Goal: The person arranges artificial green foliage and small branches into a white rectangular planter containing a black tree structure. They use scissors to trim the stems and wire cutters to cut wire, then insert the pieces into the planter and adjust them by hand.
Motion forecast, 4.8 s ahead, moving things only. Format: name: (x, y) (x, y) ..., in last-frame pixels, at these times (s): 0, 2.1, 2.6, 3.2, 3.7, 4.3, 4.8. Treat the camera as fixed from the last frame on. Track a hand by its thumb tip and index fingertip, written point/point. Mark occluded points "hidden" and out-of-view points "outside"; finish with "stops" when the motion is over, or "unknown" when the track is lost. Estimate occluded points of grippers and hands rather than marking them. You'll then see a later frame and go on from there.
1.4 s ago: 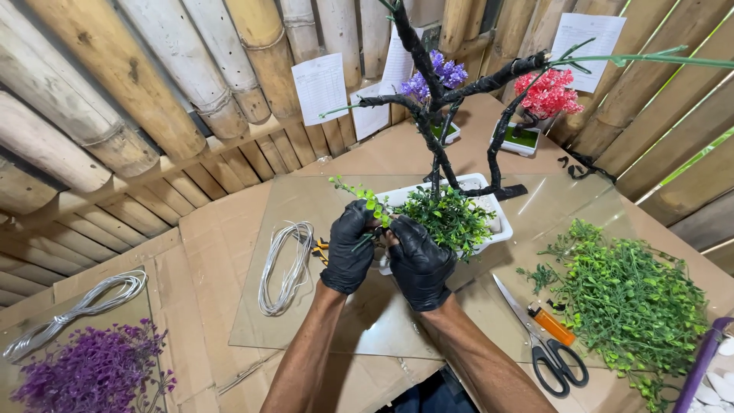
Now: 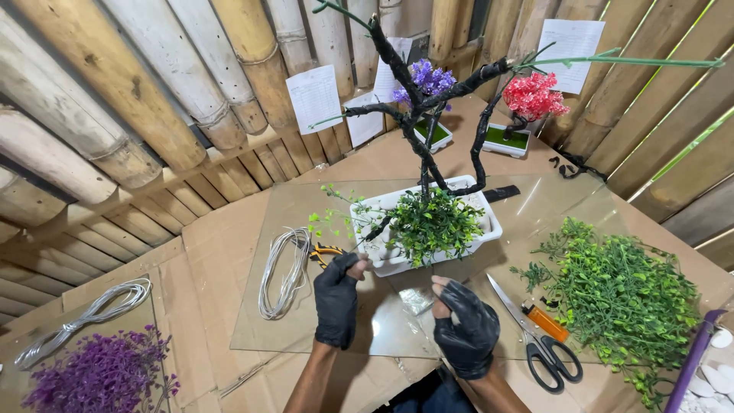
left hand: (363, 264)/(364, 259) (397, 306)/(397, 302) (395, 307)/(395, 303) (400, 307)/(397, 305) (398, 316)/(390, 305) (400, 316)/(393, 305) (408, 317)/(402, 306)

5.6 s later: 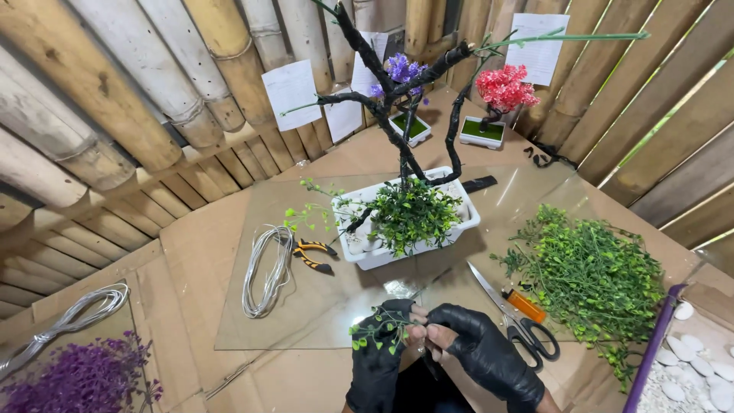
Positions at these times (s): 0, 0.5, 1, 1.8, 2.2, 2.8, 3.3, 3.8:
branching green sprig with lime tips: (381, 328) (365, 305) (348, 299) (336, 293) (324, 308) (316, 310) (307, 305) (264, 274)
left hand: (413, 325)/(413, 317) (408, 314)/(404, 305) (400, 307)/(399, 298) (380, 306)/(388, 301) (376, 303)/(379, 298) (372, 305)/(374, 299) (354, 296)/(360, 299) (310, 263)/(317, 259)
right hand: (427, 324)/(426, 338) (418, 316)/(413, 310) (414, 309)/(407, 297) (398, 313)/(396, 296) (389, 303)/(386, 293) (383, 306)/(379, 293) (366, 295)/(365, 286) (363, 271)/(361, 257)

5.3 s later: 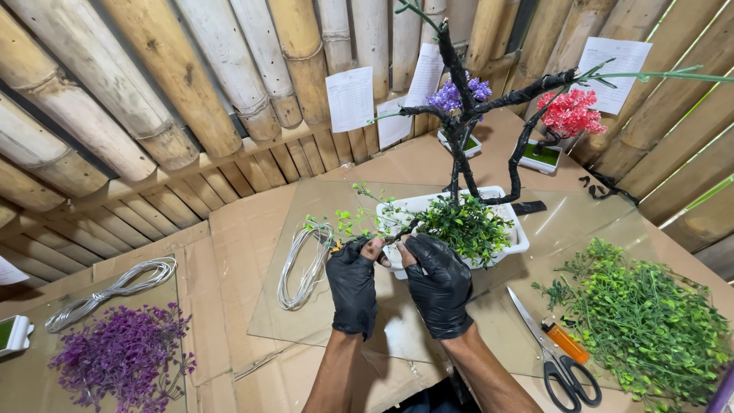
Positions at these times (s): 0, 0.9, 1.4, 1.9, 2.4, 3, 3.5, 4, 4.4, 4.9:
branching green sprig with lime tips: (335, 239) (334, 239) (338, 246) (342, 252) (342, 247) (335, 244) stops
left hand: (380, 239)/(381, 243) (384, 242)/(387, 248) (388, 242)/(387, 247) (388, 256)/(388, 251) (396, 251)/(392, 244) (391, 250)/(386, 243) (403, 243)/(397, 229) stops
right hand: (399, 246)/(405, 240) (400, 241)/(401, 238) (401, 240)/(403, 239) (399, 239)/(401, 238) (402, 239)/(403, 237) (419, 254)/(417, 248) (438, 277)/(435, 268) (444, 281)/(445, 276) (449, 289)/(447, 282) (449, 302)/(448, 296)

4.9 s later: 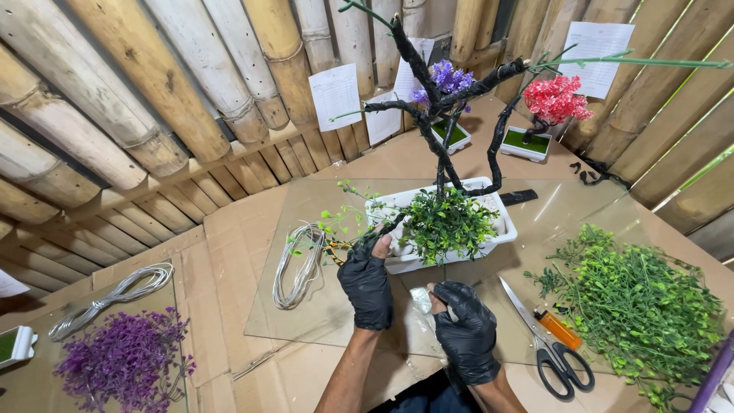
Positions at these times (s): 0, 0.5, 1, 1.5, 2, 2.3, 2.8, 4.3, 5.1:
branching green sprig with lime tips: (318, 243) (319, 242) (318, 244) (314, 243) (314, 243) (315, 240) (316, 239) (303, 241) (303, 241)
small dark green sprig: (547, 280) (547, 280) (547, 280) (547, 280) (547, 280) (547, 280) (547, 280) (545, 277) (540, 311)
left hand: (387, 238)/(378, 226) (386, 238)/(379, 227) (382, 243)/(377, 232) (384, 242)/(377, 233) (380, 243)/(376, 239) (379, 242)/(374, 237) (377, 257)/(375, 246) (418, 323)/(418, 314) (458, 323)/(456, 301)
right hand: (435, 295)/(434, 290) (464, 312)/(464, 307) (466, 313)/(466, 308) (465, 316)/(462, 308) (464, 317)/(460, 308) (466, 318)/(459, 308) (465, 319)/(460, 310) (545, 280)/(546, 269) (555, 313)/(554, 299)

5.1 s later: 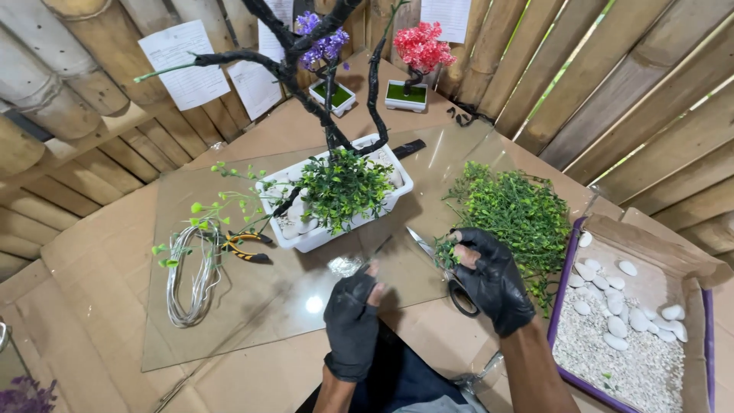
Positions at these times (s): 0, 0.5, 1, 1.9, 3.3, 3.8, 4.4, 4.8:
small dark green sprig: (446, 252) (429, 224) stops
long green sprig with round leaves: hidden hidden (508, 210) (507, 183) (478, 226) (471, 218) (411, 246) (409, 271)
left hand: (378, 285)/(372, 265) (384, 287)/(381, 276) (368, 296)/(370, 287) (368, 304)/(371, 290) (446, 230)/(402, 206) (434, 238)/(423, 228) (399, 250)/(398, 240) (397, 261)/(398, 250)
right hand: (459, 251)/(456, 238) (450, 234)/(446, 220) (508, 206)/(509, 196) (522, 168)/(525, 163) (509, 207)/(499, 196) (512, 199)/(510, 196) (522, 195)/(525, 188) (454, 236)/(446, 221)

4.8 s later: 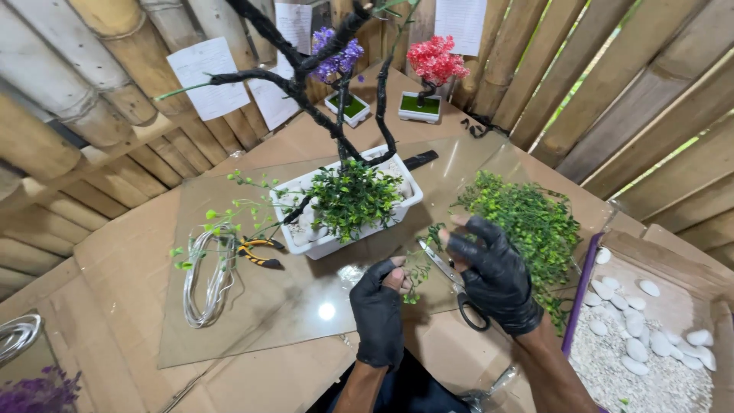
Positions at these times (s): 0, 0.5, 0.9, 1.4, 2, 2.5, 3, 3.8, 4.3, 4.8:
long green sprig with round leaves: (413, 280) (373, 302) (357, 275) (368, 233) (348, 231) (322, 262) (314, 267) (299, 263) (316, 264) (304, 275)
left hand: (401, 270)/(403, 259) (356, 284)/(360, 269) (315, 272)/(305, 252) (295, 228)/(286, 222) (303, 216)/(290, 214) (294, 228)/(297, 222) (304, 224)/(293, 218) (289, 224)/(288, 203) (283, 230)/(287, 214) (285, 242)/(285, 232)
right hand: (457, 247)/(449, 231) (411, 258)/(387, 251) (367, 254)/(349, 244) (313, 224)/(313, 230) (300, 226)/(309, 216) (304, 234)/(300, 224) (308, 245)/(298, 229) (293, 243)/(291, 219) (309, 242)/(297, 223) (354, 258)/(346, 243)

